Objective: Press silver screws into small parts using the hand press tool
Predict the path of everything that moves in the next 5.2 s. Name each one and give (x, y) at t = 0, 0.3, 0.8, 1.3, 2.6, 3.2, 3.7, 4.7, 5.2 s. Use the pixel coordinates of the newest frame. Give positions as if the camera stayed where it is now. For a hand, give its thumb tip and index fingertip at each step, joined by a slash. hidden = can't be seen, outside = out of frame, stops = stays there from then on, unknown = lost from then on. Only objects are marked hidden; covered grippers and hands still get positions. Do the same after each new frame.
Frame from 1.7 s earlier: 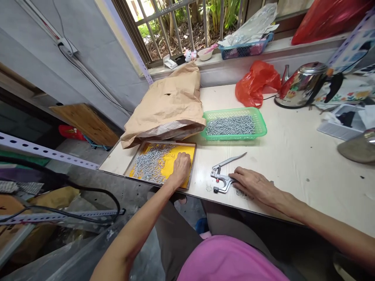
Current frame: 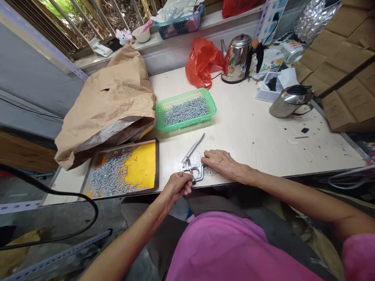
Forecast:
silver hand press pliers: (195, 165) (195, 166) (195, 166) (196, 164) (191, 165) (192, 164) (188, 170) stops
small silver screw: hidden hidden hidden hidden hidden hidden hidden (148, 166) (129, 175)
left hand: (193, 176)/(191, 181) (194, 176)/(191, 179) (195, 177)/(193, 181) (195, 173)/(192, 172) (209, 174)/(215, 167) (212, 180)/(219, 173) (128, 157)/(131, 156) (149, 164)/(149, 167) (131, 176)/(131, 177)
right hand: (207, 162)/(206, 166) (207, 165)/(206, 166) (211, 165)/(197, 142) (208, 163)/(206, 152) (206, 141)/(208, 141) (167, 178)/(169, 181) (190, 127)/(185, 122) (186, 170)/(180, 167) (131, 172)/(131, 175)

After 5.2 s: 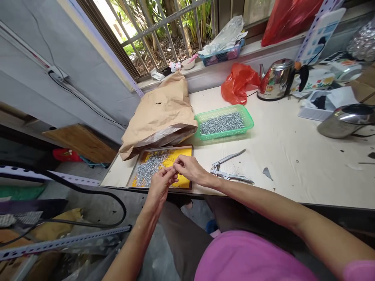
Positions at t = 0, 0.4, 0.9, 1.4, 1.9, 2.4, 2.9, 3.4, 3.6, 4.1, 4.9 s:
silver hand press pliers: (226, 173) (226, 173) (226, 173) (226, 171) (227, 170) (228, 173) (228, 173) (230, 171) (235, 169) (237, 166) (223, 171)
small silver screw: (175, 168) (169, 170) (200, 175) (216, 178) (219, 180) (221, 184) (222, 183) hidden hidden hidden hidden
left hand: (179, 168)/(175, 170) (170, 172)/(167, 173) (201, 175)/(198, 175) (220, 178)/(214, 181) (222, 181)/(218, 184) (222, 184)/(220, 189) (223, 185)/(220, 189) (230, 177)/(227, 170) (237, 176)/(237, 161) (237, 168)/(235, 167) (254, 191)/(252, 178)
right hand: (176, 166)/(176, 168) (171, 170)/(171, 172) (206, 159)/(204, 162) (246, 176)/(245, 180) (248, 171)/(248, 175) (246, 174)/(247, 176) (242, 178)/(228, 155) (240, 175)/(237, 164) (242, 177)/(237, 162) (240, 166)/(242, 167) (233, 152)/(232, 153)

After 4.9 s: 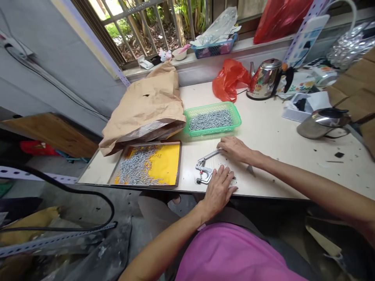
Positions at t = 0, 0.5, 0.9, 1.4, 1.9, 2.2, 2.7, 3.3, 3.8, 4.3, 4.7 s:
silver hand press pliers: (207, 169) (202, 168) (202, 168) (202, 168) (208, 168) (210, 166) (212, 166) (212, 168) (218, 165) (220, 164) (216, 163)
small silver screw: hidden hidden hidden hidden (195, 173) (201, 173) (203, 176) (203, 179) hidden hidden hidden
left hand: (236, 188)/(235, 174) (163, 177)/(166, 174) (149, 158)/(151, 159) (152, 154)/(152, 157) (196, 170)/(193, 174) (205, 172)/(197, 177) (207, 177)/(200, 181) (208, 179)/(200, 184) (217, 174)/(219, 159) (221, 167)/(217, 165) (220, 171)/(219, 161)
right hand: (219, 149)/(218, 150) (198, 176)/(201, 179) (198, 120)/(198, 119) (217, 168)/(214, 168) (223, 172)/(222, 175) (224, 170)/(223, 174) (223, 172)/(223, 170) (222, 175)/(217, 155) (223, 173)/(216, 155) (225, 164)/(226, 165) (225, 169)/(225, 160)

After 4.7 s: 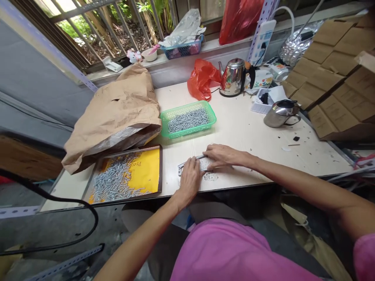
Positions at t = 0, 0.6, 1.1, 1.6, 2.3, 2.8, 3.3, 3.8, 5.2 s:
silver hand press pliers: (198, 164) (188, 175) (187, 176) (189, 177) (191, 173) (192, 171) (192, 172) (193, 173) (201, 167)
left hand: (203, 171)/(202, 161) (219, 185)/(217, 175) (210, 186)/(211, 177) (135, 164)/(140, 163) (186, 177)/(183, 183) (188, 179)/(184, 184) (188, 182)/(184, 187) (189, 184)/(185, 190) (205, 173)/(204, 165)
right hand: (208, 169)/(206, 159) (188, 177)/(190, 177) (168, 167)/(168, 170) (195, 148)/(192, 147) (208, 173)/(209, 177) (209, 171)/(209, 177) (210, 173)/(209, 176) (206, 178)/(196, 154) (209, 171)/(209, 164)

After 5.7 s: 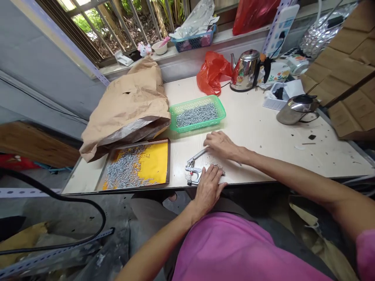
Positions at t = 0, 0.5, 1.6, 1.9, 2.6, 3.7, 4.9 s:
silver hand press pliers: (197, 168) (194, 167) (198, 169) (199, 167) (200, 166) (208, 161) (197, 166)
left hand: (225, 183)/(225, 171) (194, 184)/(197, 183) (190, 171)/(188, 176) (195, 173)/(190, 179) (195, 176)/(190, 182) (208, 169)/(209, 153) (222, 183)/(221, 172)
right hand: (206, 148)/(205, 148) (177, 168)/(177, 170) (213, 171)/(215, 174) (216, 167)/(216, 171) (213, 169)/(212, 163) (217, 171)/(214, 157) (192, 174)/(195, 175)

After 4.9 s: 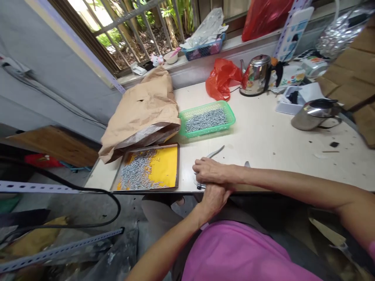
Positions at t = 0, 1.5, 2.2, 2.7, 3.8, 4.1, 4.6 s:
left hand: (232, 189)/(231, 178) (153, 158)/(156, 157) (203, 178)/(199, 182) (199, 179)/(196, 183) (204, 178)/(196, 185) stops
right hand: (201, 179)/(204, 180) (218, 169)/(213, 169) (219, 175)/(221, 176) (220, 174)/(221, 177) (222, 174)/(220, 176) (220, 175)/(219, 173) (221, 177)/(216, 160)

